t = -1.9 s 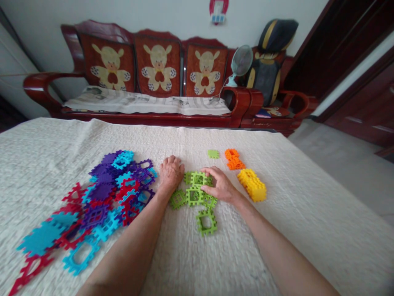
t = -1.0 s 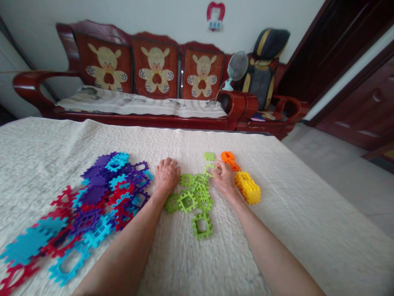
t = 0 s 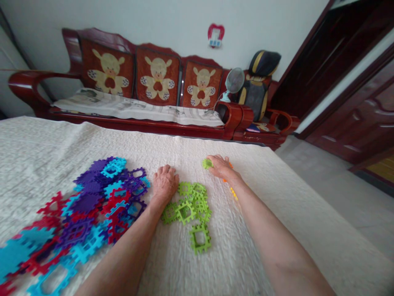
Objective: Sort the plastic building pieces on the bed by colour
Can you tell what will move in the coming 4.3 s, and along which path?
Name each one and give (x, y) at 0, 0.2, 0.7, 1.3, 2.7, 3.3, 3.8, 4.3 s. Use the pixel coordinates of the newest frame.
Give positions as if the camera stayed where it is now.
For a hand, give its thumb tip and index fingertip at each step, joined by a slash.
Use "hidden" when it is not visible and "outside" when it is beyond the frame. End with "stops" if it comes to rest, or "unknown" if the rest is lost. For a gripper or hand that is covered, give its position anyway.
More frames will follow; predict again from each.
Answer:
small green lattice piece: (199, 189) (199, 189) (199, 189) (199, 190) (207, 164) (208, 163) (208, 163) hidden
small green window piece: (185, 188) (185, 188) (185, 188) (185, 188) (185, 188) (185, 188) (185, 188) (209, 162)
right hand: (212, 168)/(206, 161) (212, 170)/(204, 162) (210, 170)/(202, 161) (200, 188)/(199, 187) (211, 159)/(208, 156) (188, 193)/(183, 182) (186, 196)/(183, 183) (210, 166)/(209, 159)

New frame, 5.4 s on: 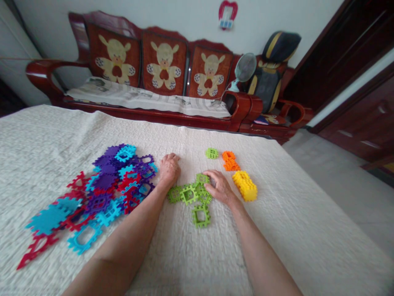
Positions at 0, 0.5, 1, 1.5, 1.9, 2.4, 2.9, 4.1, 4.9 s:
small green square piece: (203, 179) (210, 173) (210, 175) (213, 152) stops
green openwork square piece: (175, 194) (175, 194) (175, 194) (175, 194) (175, 194) (175, 194) (175, 194) (214, 166) (219, 160)
green square frame piece: (189, 195) (189, 195) (189, 195) (189, 195) (189, 195) (189, 195) (187, 196) (219, 189) (219, 189)
right hand: (207, 184)/(203, 175) (211, 181)/(210, 168) (216, 178)/(206, 171) (216, 156)/(212, 149) (216, 160)/(211, 151) (197, 199)/(190, 183) (178, 207)/(179, 186) (217, 168)/(215, 173) (225, 162)/(221, 157)

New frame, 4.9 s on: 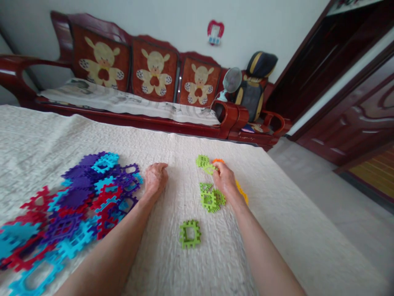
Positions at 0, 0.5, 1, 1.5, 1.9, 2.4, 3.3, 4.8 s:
green openwork square piece: (209, 169) (203, 162) stops
right hand: (215, 171)/(211, 166) (211, 164)/(204, 161) (215, 165)/(210, 160) (201, 164)/(206, 157) (201, 164)/(206, 158) (199, 165)/(205, 157) (201, 158)/(202, 149) (206, 169)/(202, 162)

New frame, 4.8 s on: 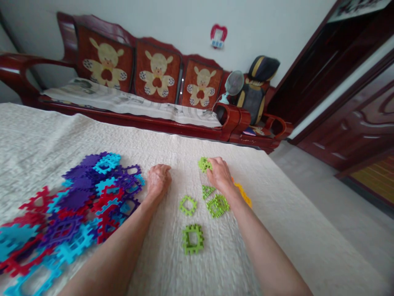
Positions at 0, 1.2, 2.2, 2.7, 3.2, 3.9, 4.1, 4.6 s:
green openwork square piece: (206, 165) (206, 180) (205, 179) (199, 177) (198, 178) (206, 160) stops
green square frame piece: (188, 206) (188, 206) (188, 206) (188, 206) (188, 206) (188, 206) (188, 206) (180, 195)
right hand: (209, 172)/(205, 164) (193, 200)/(176, 186) (212, 184)/(202, 176) (204, 176)/(199, 175) (199, 175)/(203, 171) (203, 162)/(209, 157) (204, 162)/(209, 158) (181, 198)/(183, 185)

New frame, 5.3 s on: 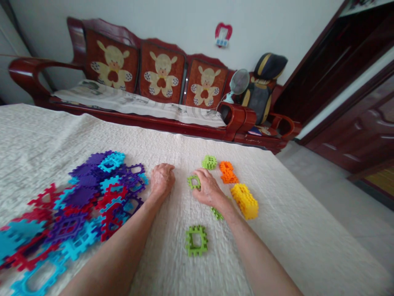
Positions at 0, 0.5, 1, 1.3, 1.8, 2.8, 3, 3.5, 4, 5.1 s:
green square frame piece: (195, 182) (200, 172) (210, 159) (210, 160) (210, 160) (210, 160) (210, 160) (210, 160) (210, 160) hidden
green lattice square piece: (220, 207) (220, 207) (220, 207) (220, 207) (213, 205) (198, 196) (196, 197) (212, 186) (211, 187) (210, 163)
right hand: (196, 188)/(193, 174) (196, 175)/(201, 166) (208, 157)/(216, 154) (215, 169)/(215, 167) (209, 213)/(205, 190) (198, 203)/(191, 186) (195, 202)/(188, 191) (213, 184)/(212, 177) (207, 192)/(210, 182) (207, 170)/(213, 160)

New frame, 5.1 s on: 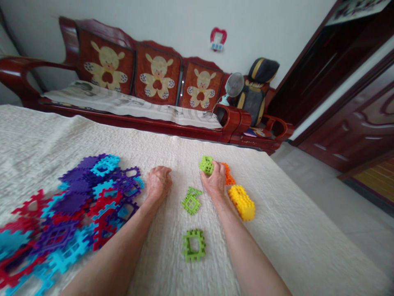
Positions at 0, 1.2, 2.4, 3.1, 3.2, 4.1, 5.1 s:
green lattice square piece: (191, 204) (191, 203) (210, 186) (210, 187) (212, 188) (207, 168) (207, 166)
right hand: (204, 172)/(210, 161) (191, 207)/(191, 200) (211, 192)/(203, 178) (216, 187)/(208, 176) (216, 187)/(209, 177) (213, 172)/(205, 167) (200, 255)/(189, 227)

